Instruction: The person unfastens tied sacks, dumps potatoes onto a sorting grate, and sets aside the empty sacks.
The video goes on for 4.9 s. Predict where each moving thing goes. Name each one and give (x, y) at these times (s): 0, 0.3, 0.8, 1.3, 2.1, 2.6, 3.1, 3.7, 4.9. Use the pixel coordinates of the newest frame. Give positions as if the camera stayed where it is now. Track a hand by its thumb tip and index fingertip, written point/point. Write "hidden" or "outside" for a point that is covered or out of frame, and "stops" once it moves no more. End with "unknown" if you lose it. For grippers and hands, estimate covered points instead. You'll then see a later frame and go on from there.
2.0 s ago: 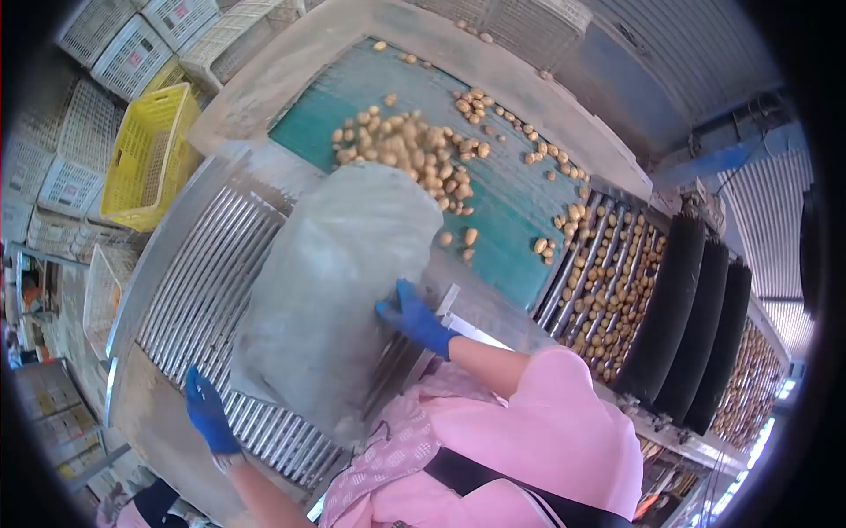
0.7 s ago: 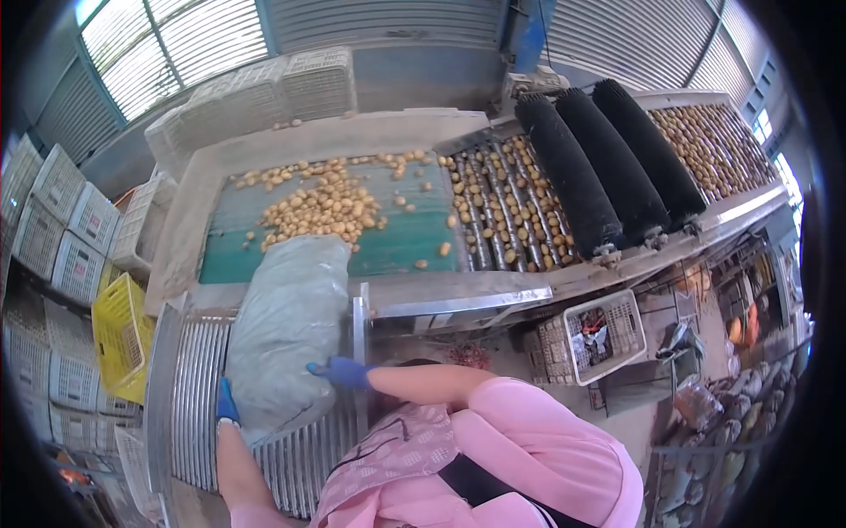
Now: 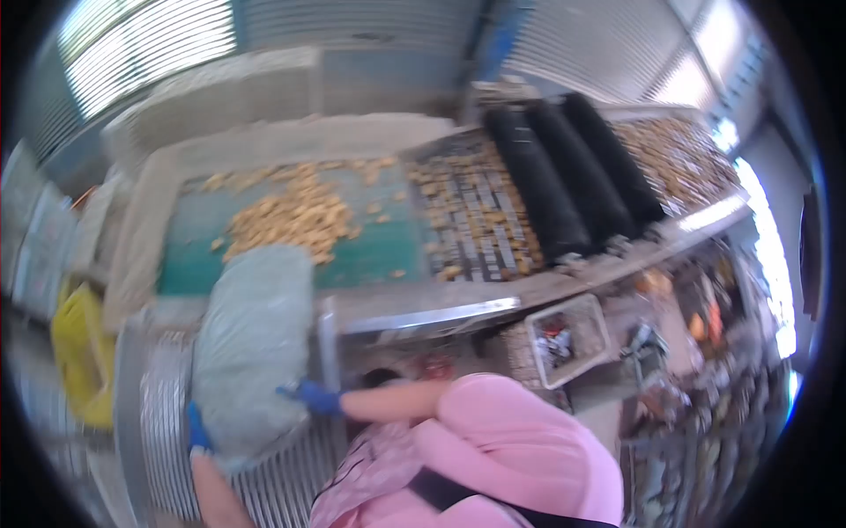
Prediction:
grey-green woven sack: (254, 354) (269, 331) (268, 331) (264, 335) (255, 361) (237, 376) (245, 371) (247, 362) (151, 413)
left hand: (192, 397)/(196, 391) (216, 358)/(215, 354) (226, 347)/(224, 343) (217, 360)/(216, 356) (235, 457)/(240, 462) (238, 494)/(244, 482) (234, 478)/(238, 465) (231, 479)/(239, 477) (204, 521)/(191, 518)
right hand: (277, 395)/(282, 390) (278, 388)/(298, 376) (275, 390)/(296, 378) (271, 395)/(288, 383) (287, 417)/(276, 397) (270, 404)/(255, 412) (310, 413)/(298, 430) (304, 426)/(296, 422) (188, 477)/(191, 478)

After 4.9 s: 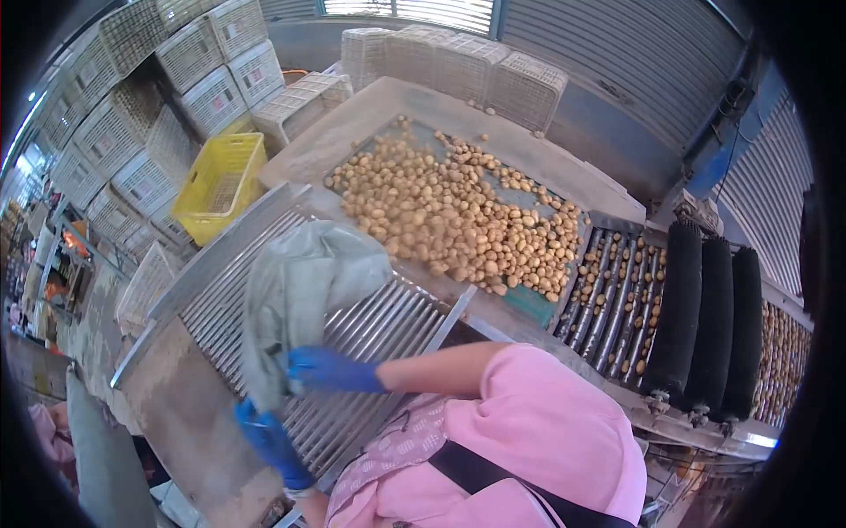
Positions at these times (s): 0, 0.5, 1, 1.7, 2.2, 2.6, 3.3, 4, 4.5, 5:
grey-green woven sack: (301, 297) (372, 272) (358, 263) (340, 274) (343, 266) (333, 266) (322, 274) (309, 265) (257, 404) outside
pile of potatoes: (443, 214) (443, 214) (458, 202) (450, 215) (447, 202) (434, 219) (426, 196) (471, 236) stops
left hand: (261, 415)/(247, 402) (405, 331)/(400, 322) (401, 331)/(399, 336) (380, 348)/(377, 349) (382, 333)/(378, 331) (381, 328)/(377, 326) (374, 313)/(366, 309) (368, 306)/(359, 301) (276, 416)/(271, 410) outside
right hand: (293, 375)/(290, 376) (441, 288)/(430, 282) (436, 236)/(427, 229) (499, 233)/(502, 231) (450, 235)/(447, 230) (502, 266)/(500, 261) (389, 186)/(380, 184) (315, 248)/(307, 244) (309, 410)/(290, 412) (294, 422)/(282, 417)

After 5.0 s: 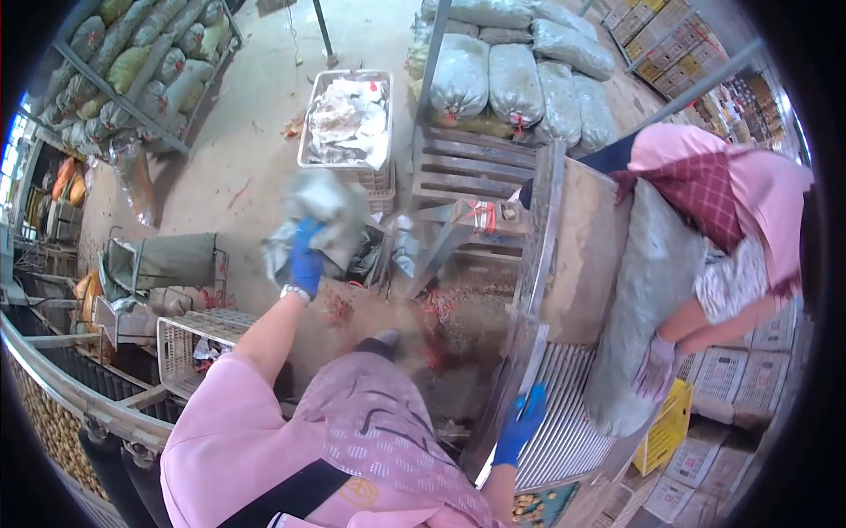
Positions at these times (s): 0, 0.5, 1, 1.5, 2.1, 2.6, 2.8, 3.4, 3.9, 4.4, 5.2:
grey-green woven sack: (324, 222) (344, 254) (338, 238) stops
left hand: (318, 246)/(320, 229) (367, 260)/(363, 251) (370, 253)/(375, 230) (358, 248)/(361, 243) (546, 380)/(557, 368) (537, 376)/(535, 365) (529, 360)/(528, 348) (522, 360)/(524, 346) (523, 369)/(524, 354) (523, 374)/(525, 359) (541, 386)/(542, 372)
right hand: (523, 401)/(537, 392) (501, 441)/(522, 439) (519, 413)/(514, 415) (488, 400)/(500, 402) (502, 394)/(502, 382) (576, 428)/(581, 425) (584, 410)/(591, 408) (576, 431)/(572, 427) (593, 430)/(592, 421) (589, 429)/(588, 423) (595, 429)/(596, 422)

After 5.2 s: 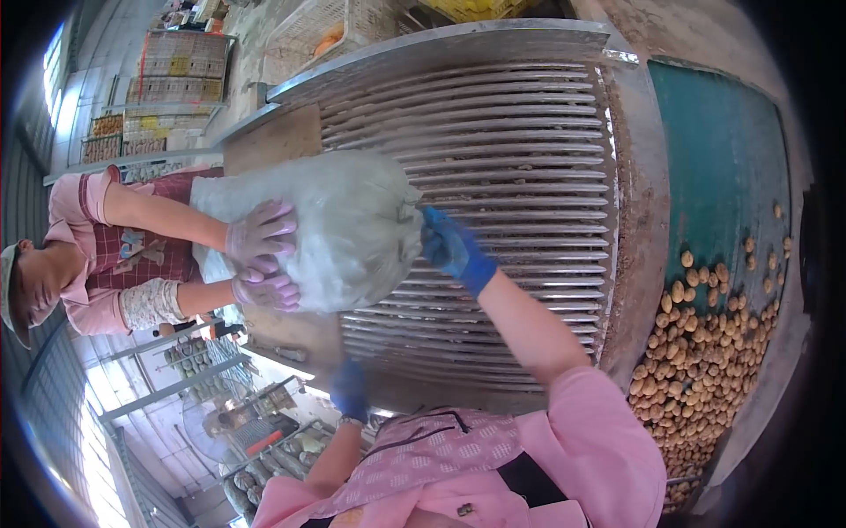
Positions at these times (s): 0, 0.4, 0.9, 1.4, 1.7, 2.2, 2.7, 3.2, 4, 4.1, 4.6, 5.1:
grey-green woven sack: (311, 231) (311, 231) (311, 231) (311, 231) (339, 211) (327, 207) stops
red tie string: hidden hidden (452, 257) (468, 200) (468, 200) (468, 200) (468, 200) hidden hidden hidden hidden hidden
crumpled white paper: hidden hidden hidden (450, 254) (450, 254) (490, 222) (674, 343) (292, 419) (310, 406) (310, 407) hidden hidden
left hand: (356, 368)/(350, 362) (358, 365)/(353, 358) (354, 359)/(350, 356) (357, 359)/(353, 351) (356, 353)/(352, 344) (342, 370)/(344, 365) (343, 377)/(342, 366) (314, 420)/(319, 408) (322, 414)/(326, 411) (322, 414)/(325, 411) (288, 422)/(287, 413) (299, 371)/(295, 361)
right hand: (433, 214)/(419, 218) (432, 204)/(415, 205) (520, 254)/(517, 276) (451, 273)/(458, 251) (473, 289)/(474, 269) (507, 233)/(508, 223) (684, 330)/(684, 317) (328, 442)/(316, 430) (360, 393)/(359, 392) (361, 392)/(360, 392) (346, 394)/(350, 390) (454, 351)/(444, 338)

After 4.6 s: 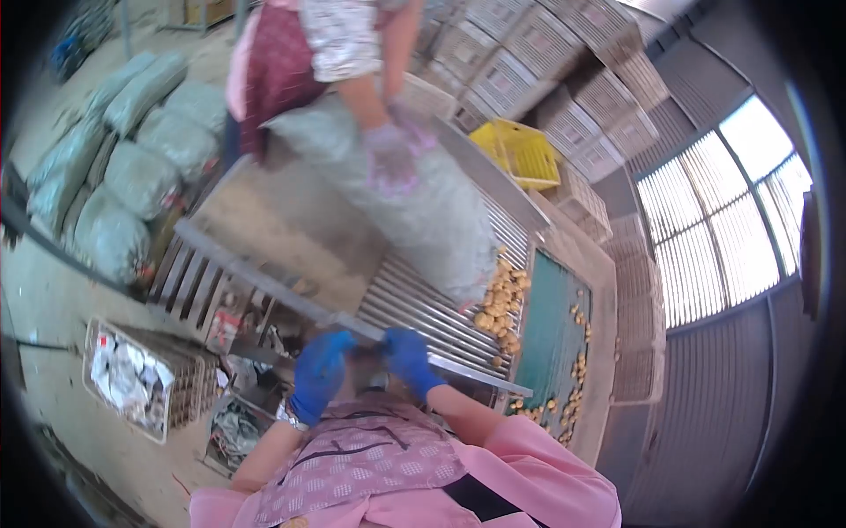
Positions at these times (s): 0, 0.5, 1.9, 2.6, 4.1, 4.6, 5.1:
grey-green woven sack: (403, 198) (403, 198) (407, 198) (421, 201) (526, 295) stops
left hand: (339, 354)/(342, 338) (382, 288)/(378, 276) (379, 297)/(375, 285) stops
right hand: (377, 347)/(387, 342) (470, 327)/(465, 317) (459, 302)/(465, 292) (488, 276)/(476, 267) (530, 325)/(541, 314) (525, 325)/(537, 316) (525, 324)/(534, 317)

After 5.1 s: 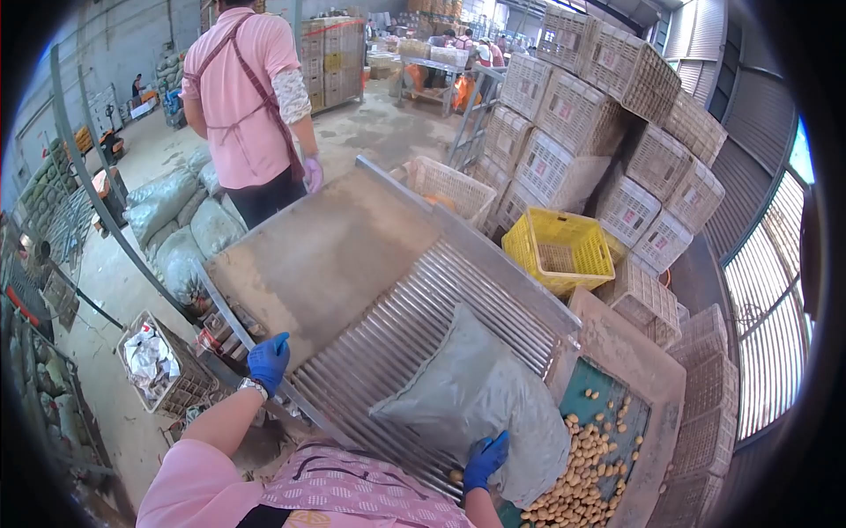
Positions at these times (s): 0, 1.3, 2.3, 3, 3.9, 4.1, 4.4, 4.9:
right hand: (488, 440)/(507, 434) (399, 433)/(399, 418) (375, 412)/(384, 403) stops

